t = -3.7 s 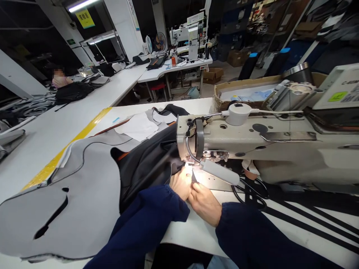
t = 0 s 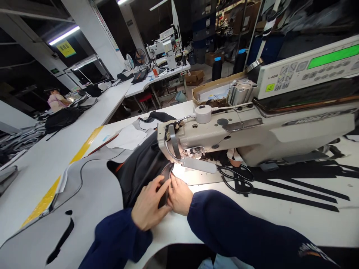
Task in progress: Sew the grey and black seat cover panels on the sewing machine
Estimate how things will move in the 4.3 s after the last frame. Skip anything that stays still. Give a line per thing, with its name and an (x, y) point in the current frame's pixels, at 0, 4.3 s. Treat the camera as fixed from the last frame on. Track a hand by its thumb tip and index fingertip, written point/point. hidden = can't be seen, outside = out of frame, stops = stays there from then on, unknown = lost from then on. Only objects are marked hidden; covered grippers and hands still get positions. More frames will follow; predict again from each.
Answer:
grey and black seat cover: (121, 183) (76, 251)
left hand: (166, 204)/(169, 182) (137, 216)/(140, 198)
right hand: (164, 197)/(163, 181) (147, 210)/(145, 206)

